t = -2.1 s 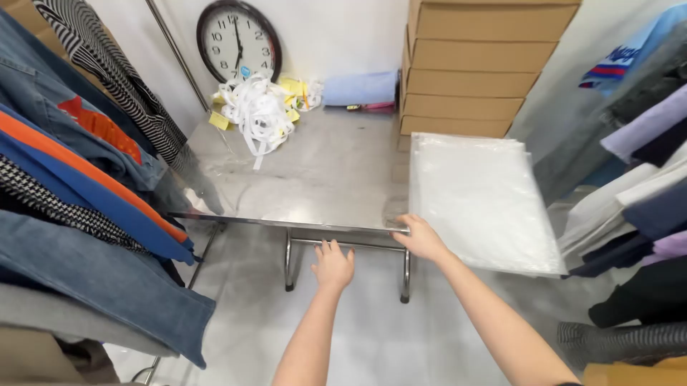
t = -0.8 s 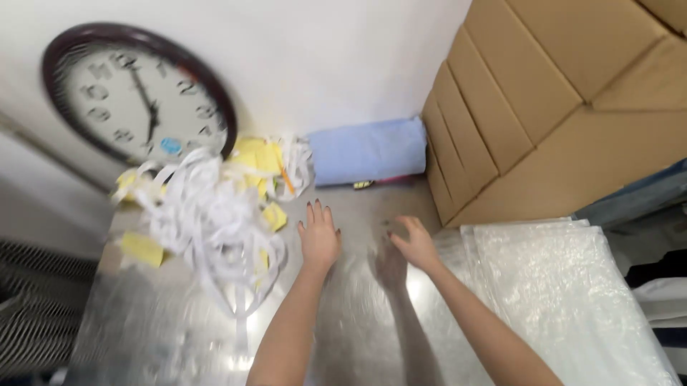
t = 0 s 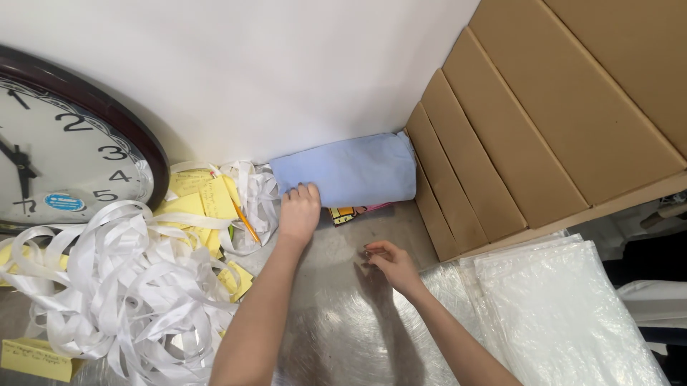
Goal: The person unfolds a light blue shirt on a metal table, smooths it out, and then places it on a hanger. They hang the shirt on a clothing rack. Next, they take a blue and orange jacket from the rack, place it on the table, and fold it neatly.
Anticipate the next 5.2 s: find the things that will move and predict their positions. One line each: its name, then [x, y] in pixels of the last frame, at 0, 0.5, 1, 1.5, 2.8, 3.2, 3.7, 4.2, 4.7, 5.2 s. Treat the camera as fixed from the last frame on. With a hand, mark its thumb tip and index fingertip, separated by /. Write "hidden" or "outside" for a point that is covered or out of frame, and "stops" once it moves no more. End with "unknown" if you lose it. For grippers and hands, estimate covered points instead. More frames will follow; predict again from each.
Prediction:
light blue shirt: [346, 172] [371, 230] [459, 346] [371, 350] [392, 383] outside outside outside outside outside
left hand: [309, 194]/[308, 194] [317, 252]/[309, 248] outside outside outside outside outside outside outside outside
right hand: [371, 259]/[366, 249] [417, 264]/[401, 246] [592, 374]/[597, 297] [428, 373]/[427, 354] outside outside outside outside/[334, 379] outside/[333, 378] outside/[332, 379]

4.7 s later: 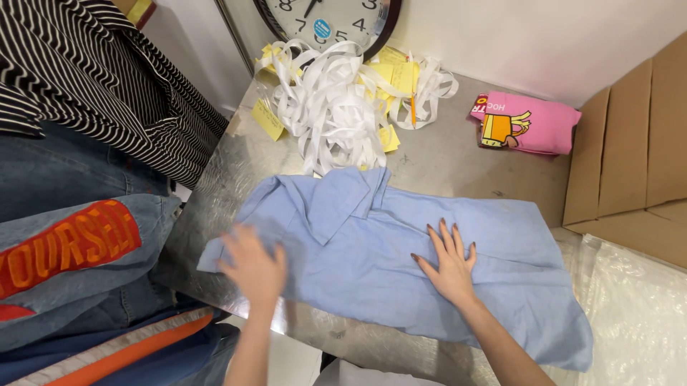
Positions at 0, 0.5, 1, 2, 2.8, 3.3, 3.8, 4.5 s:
light blue shirt: [399, 263] [396, 257] [390, 250] [390, 254] [400, 324] [399, 333] [388, 312] [383, 287]
left hand: [274, 247]/[249, 226] [301, 228]/[304, 200] [288, 115]/[261, 112] [320, 187]/[333, 179] outside [303, 377]/[296, 355] [309, 296]/[289, 272] [321, 250]/[303, 223]
right hand: [417, 257]/[428, 229] [416, 255]/[427, 228] [416, 253]/[427, 226] [438, 247]/[445, 247] outside outside outside [434, 261]/[457, 244]

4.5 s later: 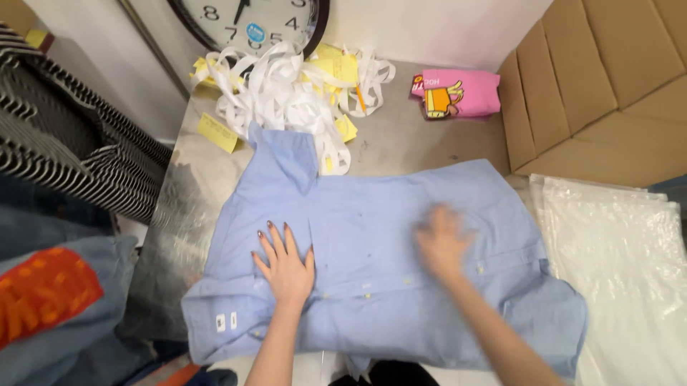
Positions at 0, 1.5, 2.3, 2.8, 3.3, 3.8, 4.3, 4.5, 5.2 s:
light blue shirt: [381, 268] [366, 251] [344, 201] [358, 222] [367, 225] [363, 228] [367, 229] [368, 225] [367, 223]
left hand: [311, 249]/[286, 227] [240, 214]/[215, 209] [233, 164]/[207, 153] [234, 244]/[208, 225] [238, 246]/[213, 226] [239, 245]/[215, 224] [252, 218]/[211, 218] [282, 194]/[246, 184] [291, 186]/[269, 168]
right hand: [419, 231]/[436, 209] [299, 165]/[313, 169] [326, 103]/[343, 74] [329, 205]/[332, 178] [424, 224]/[438, 198] [475, 258]/[495, 238] [467, 270]/[472, 247] [439, 224]/[448, 200] [477, 192]/[499, 182]

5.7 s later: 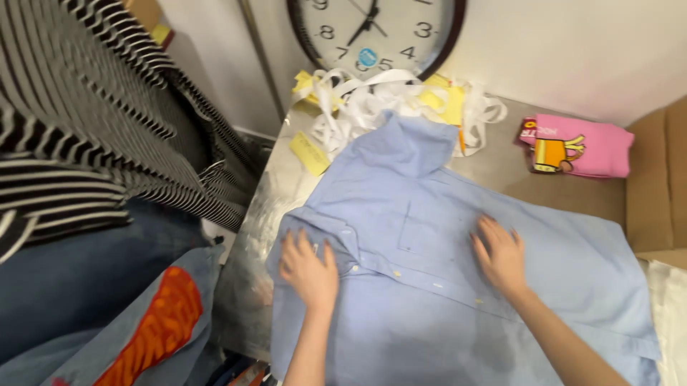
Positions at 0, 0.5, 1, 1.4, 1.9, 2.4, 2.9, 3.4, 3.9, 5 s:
light blue shirt: [440, 281] [440, 272] [452, 314] [473, 383] outside outside outside outside outside outside
left hand: [328, 245]/[303, 232] [278, 267]/[265, 269] [305, 264]/[293, 258] [328, 304]/[333, 289] outside outside outside outside outside outside
right hand: [473, 240]/[478, 221] [304, 230]/[294, 211] [343, 219]/[342, 208] [416, 259]/[415, 242] outside outside outside outside outside unknown

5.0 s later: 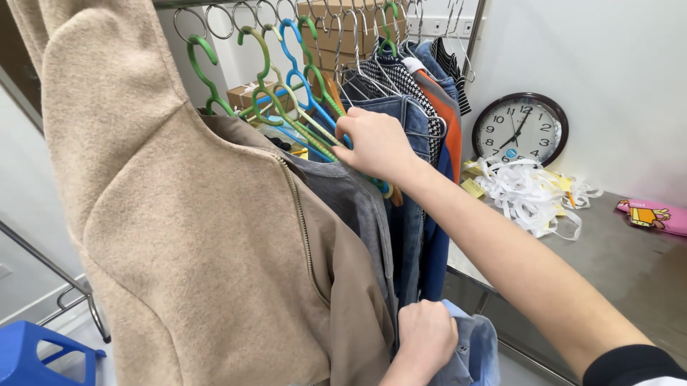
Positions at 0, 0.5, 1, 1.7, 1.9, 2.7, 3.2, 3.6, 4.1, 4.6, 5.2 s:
light blue shirt: [472, 348] [471, 350] [467, 354] outside outside outside outside outside outside outside outside
pale green plastic hanger: [295, 110] [286, 99] [288, 129] [587, 303] outside outside outside outside [640, 385] [531, 359] [517, 334]
left hand: [445, 317]/[437, 328] [444, 318]/[437, 329] [441, 318]/[434, 328] [453, 322]/[440, 330] [459, 325]/[445, 335] [560, 361]/[536, 373] outside outside/[636, 374] [595, 381]/[587, 366] [536, 374]/[531, 365] [494, 335]/[490, 325]
right hand: [334, 148]/[343, 142] [327, 122]/[342, 122] [353, 154]/[357, 159] outside outside outside outside outside outside outside outside

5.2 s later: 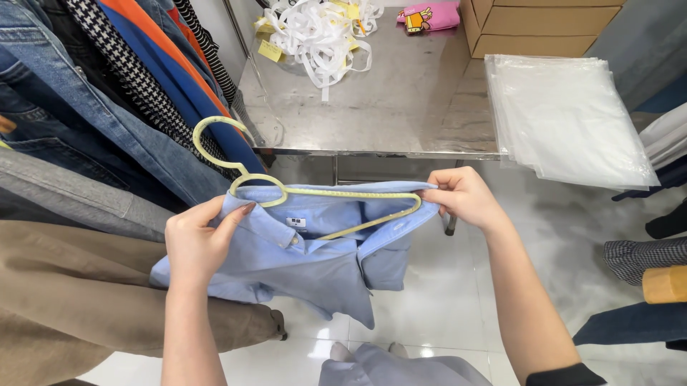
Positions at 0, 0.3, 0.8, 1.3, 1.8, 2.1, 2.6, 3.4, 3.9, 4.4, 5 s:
light blue shirt: [311, 257] [316, 252] [324, 244] [328, 251] [362, 248] [356, 237] [358, 221] [408, 229] [343, 207] [292, 172] [266, 125]
pale green plastic hanger: [263, 195] [266, 190] [286, 192] [306, 203] [336, 205] [334, 192] [338, 189] [378, 161] [289, 116] [187, 48] outside
gray sweatshirt: [81, 198] [81, 198] [81, 198] [81, 198] [81, 198] [81, 198] [81, 198] [81, 198] outside outside outside
left hand: [245, 207]/[237, 200] [250, 204]/[241, 198] [272, 206]/[265, 207] [294, 219]/[286, 219] [329, 226]/[323, 241] [332, 213]/[329, 229] [362, 210]/[354, 212] [80, 178]/[78, 170] outside outside outside
right hand: [423, 195]/[430, 203] [423, 185]/[430, 195] [426, 166]/[428, 180] [422, 169]/[422, 182] [386, 204]/[390, 213] [383, 222]/[381, 233] [384, 252]/[391, 235] [463, 197]/[472, 207] [397, 145]/[400, 153] [326, 74]/[335, 88] outside

